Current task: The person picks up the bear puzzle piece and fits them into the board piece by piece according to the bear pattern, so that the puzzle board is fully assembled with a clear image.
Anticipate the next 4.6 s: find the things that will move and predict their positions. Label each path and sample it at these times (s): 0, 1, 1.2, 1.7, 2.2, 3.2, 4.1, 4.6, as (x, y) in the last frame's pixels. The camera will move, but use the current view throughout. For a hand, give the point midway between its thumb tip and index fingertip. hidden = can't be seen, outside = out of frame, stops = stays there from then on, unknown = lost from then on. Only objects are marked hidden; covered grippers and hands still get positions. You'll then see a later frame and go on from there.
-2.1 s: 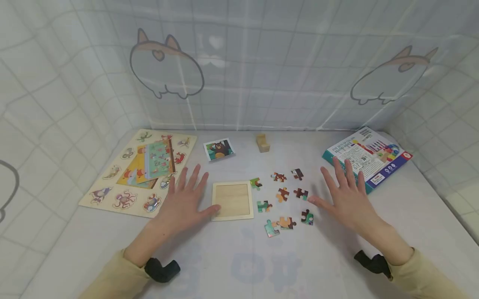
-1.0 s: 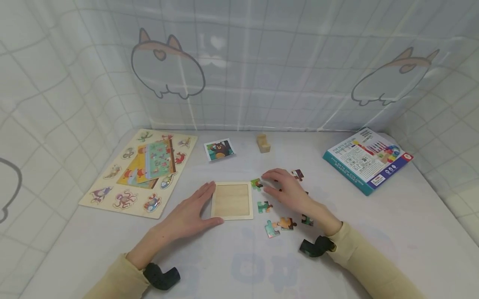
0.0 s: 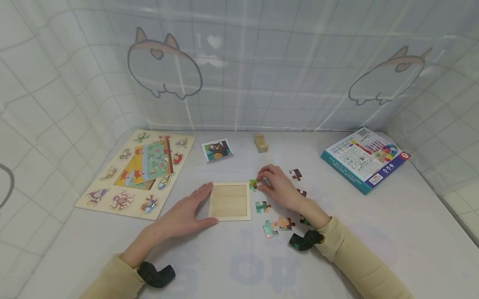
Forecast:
light green corner puzzle piece: (254, 184) (253, 181) (250, 174) (236, 172) (224, 183) (218, 190) stops
right hand: (251, 186) (251, 181) (248, 176) (234, 173) (221, 183) (215, 193) stops

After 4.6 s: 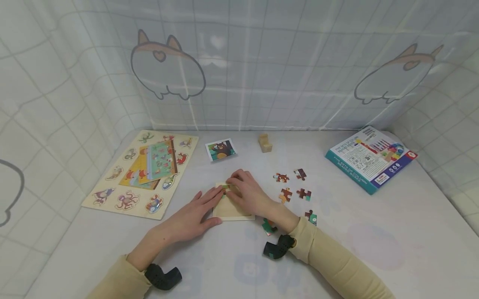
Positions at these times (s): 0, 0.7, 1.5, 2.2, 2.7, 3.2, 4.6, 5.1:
right hand: (219, 189) (219, 189) (247, 182) (280, 176) (282, 176) (279, 181) stops

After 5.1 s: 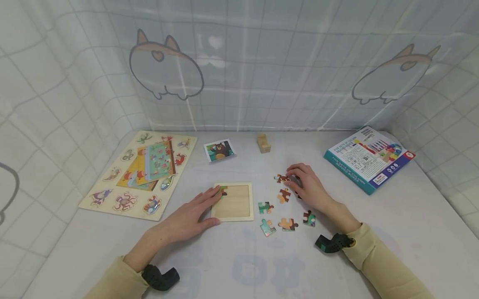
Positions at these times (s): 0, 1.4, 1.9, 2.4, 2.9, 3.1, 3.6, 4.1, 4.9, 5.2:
brown and white bear-face puzzle piece: (281, 179) (280, 176) (270, 180) (246, 185) (233, 186) (231, 189) stops
right hand: (280, 181) (280, 177) (269, 182) (245, 187) (230, 187) (229, 189) stops

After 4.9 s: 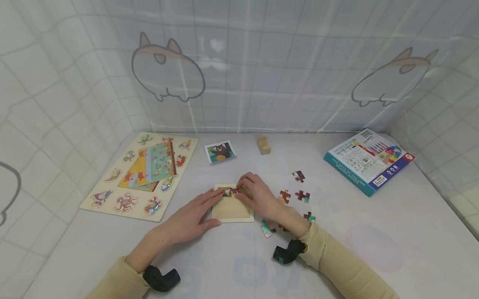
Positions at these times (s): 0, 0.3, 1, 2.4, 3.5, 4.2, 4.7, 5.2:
right hand: (229, 193) (230, 193) (230, 193) (229, 192) (229, 192) (241, 187) (281, 180) (297, 175)

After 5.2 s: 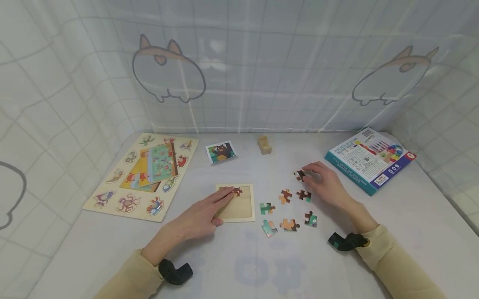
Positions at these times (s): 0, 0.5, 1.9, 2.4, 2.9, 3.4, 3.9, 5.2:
dark purple-brown corner puzzle piece: (299, 175) (300, 176) (298, 179) (298, 179) (298, 178) (296, 178) (293, 179) (249, 185)
right hand: (298, 175) (298, 176) (297, 182) (297, 181) (296, 180) (295, 179) (292, 180) (246, 185)

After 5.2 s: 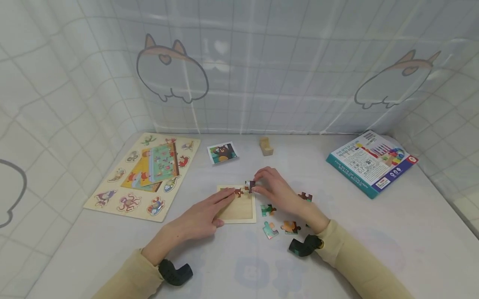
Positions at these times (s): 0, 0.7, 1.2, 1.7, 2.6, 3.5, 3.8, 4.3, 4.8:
left hand: (222, 209) (221, 209) (229, 210) (235, 209) stops
right hand: (247, 187) (243, 191) (242, 194) (243, 195) (243, 196) (263, 197) (265, 203) (264, 212) (263, 212)

